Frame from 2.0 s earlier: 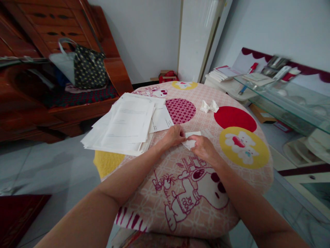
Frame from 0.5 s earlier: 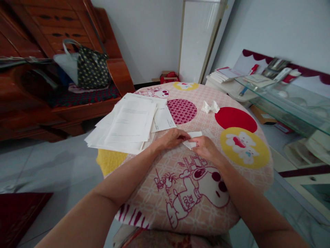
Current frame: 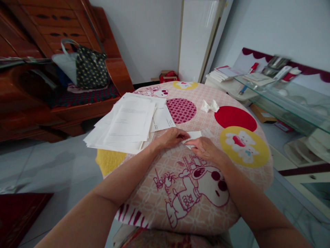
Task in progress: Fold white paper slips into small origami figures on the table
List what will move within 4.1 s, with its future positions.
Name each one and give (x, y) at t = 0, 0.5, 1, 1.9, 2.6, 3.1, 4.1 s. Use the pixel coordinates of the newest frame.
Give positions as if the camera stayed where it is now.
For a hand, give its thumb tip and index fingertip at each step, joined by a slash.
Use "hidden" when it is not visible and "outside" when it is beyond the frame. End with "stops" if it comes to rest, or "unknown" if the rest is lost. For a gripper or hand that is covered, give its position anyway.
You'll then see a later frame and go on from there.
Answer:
left hand: (183, 140)/(190, 141) (182, 140)/(189, 140) (187, 144)/(190, 145) (185, 150)/(191, 152) (185, 149)/(191, 152) (184, 150)/(191, 152) (184, 150)/(191, 147)
right hand: (194, 149)/(186, 149) (199, 149)/(195, 153) (200, 139)/(196, 133) (200, 144)/(199, 147) (195, 139)/(195, 141) (196, 138)/(197, 143) (194, 138)/(195, 141)

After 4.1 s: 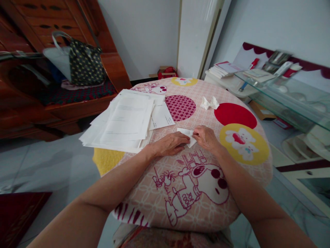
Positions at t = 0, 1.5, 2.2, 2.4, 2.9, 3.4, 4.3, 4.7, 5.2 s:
right hand: (194, 135)/(194, 139) (202, 132)/(201, 133) (202, 137)/(200, 137) (207, 134)/(203, 135) (198, 150)/(201, 156) (199, 137)/(196, 137) (197, 134)/(194, 132) (198, 133)/(195, 134) (199, 134)/(197, 138)

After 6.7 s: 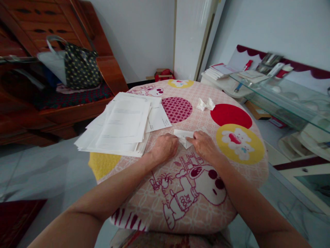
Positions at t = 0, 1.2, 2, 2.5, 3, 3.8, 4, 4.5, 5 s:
folded white paper slip: (184, 138) (188, 138) (188, 138) (188, 136) (187, 141) (191, 139) (187, 138) (187, 135) (184, 137)
left hand: (176, 143)/(174, 146) (185, 147)/(187, 142) (179, 137)/(181, 130) (180, 138)/(177, 139) (182, 141)/(179, 144) (182, 137)/(182, 135) (182, 137)/(179, 139) (177, 137)/(181, 140) (177, 143)/(178, 145)
right hand: (190, 141)/(187, 141) (193, 136)/(193, 138) (201, 139)/(199, 135) (195, 135)/(195, 134) (187, 140)/(190, 140) (193, 136)/(194, 135) (192, 136)/(194, 138) (196, 138)/(192, 140) (192, 143)/(192, 148)

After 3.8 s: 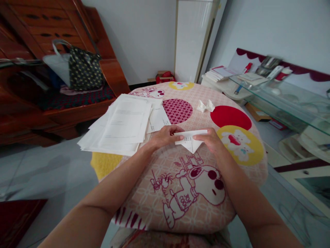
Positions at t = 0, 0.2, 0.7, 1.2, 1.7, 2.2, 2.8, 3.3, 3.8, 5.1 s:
folded white paper slip: (191, 140) (187, 138) (187, 136) (184, 138) (184, 138) (184, 138) (184, 138) (186, 137) (185, 136) (185, 135)
left hand: (182, 138)/(182, 135) (183, 138)/(180, 140) (177, 138)/(181, 140) (177, 143)/(178, 146) (176, 139)/(175, 142) (176, 139)/(174, 141) (176, 139)/(174, 140) (177, 140)/(183, 141) (179, 143)/(188, 144) (179, 140)/(184, 141)
right hand: (193, 137)/(194, 136) (193, 137)/(194, 139) (196, 139)/(192, 141) (192, 144)/(192, 149) (192, 140)/(192, 143) (191, 139)/(192, 142) (191, 139)/(193, 141) (192, 139)/(194, 140) (191, 138)/(188, 139) (186, 140)/(187, 141)

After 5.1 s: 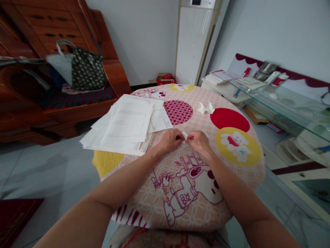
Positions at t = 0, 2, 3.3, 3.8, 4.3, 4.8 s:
folded white paper slip: (185, 136) (189, 136) (187, 133) (187, 134) (181, 134) (180, 131)
left hand: (179, 140)/(184, 141) (186, 136)/(186, 126) (184, 133)/(183, 123) (184, 133)/(184, 125) (181, 132)/(174, 127) (179, 126)/(176, 131)
right hand: (187, 141)/(187, 142) (191, 132)/(193, 135) (191, 132)/(194, 136) (191, 132)/(193, 135) (188, 133)/(190, 138) (186, 137)/(190, 144)

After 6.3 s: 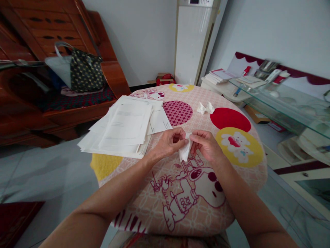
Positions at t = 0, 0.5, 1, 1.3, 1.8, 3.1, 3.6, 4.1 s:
folded white paper slip: (185, 147) (184, 149) (185, 149) (184, 150) (185, 151) (186, 140) (174, 138) (184, 141)
left hand: (189, 141)/(184, 142) (188, 143)/(183, 144) (190, 139)/(186, 138) (188, 137)/(185, 135) (188, 137)/(186, 136) (184, 137)/(187, 129) (175, 132)/(177, 117) (186, 141)/(186, 122)
right hand: (189, 137)/(191, 141) (187, 140)/(192, 144) (189, 142)/(190, 144) (187, 140)/(189, 144) (187, 143)/(189, 147) (200, 130)/(200, 137) (190, 141)/(187, 137) (188, 140)/(187, 139)

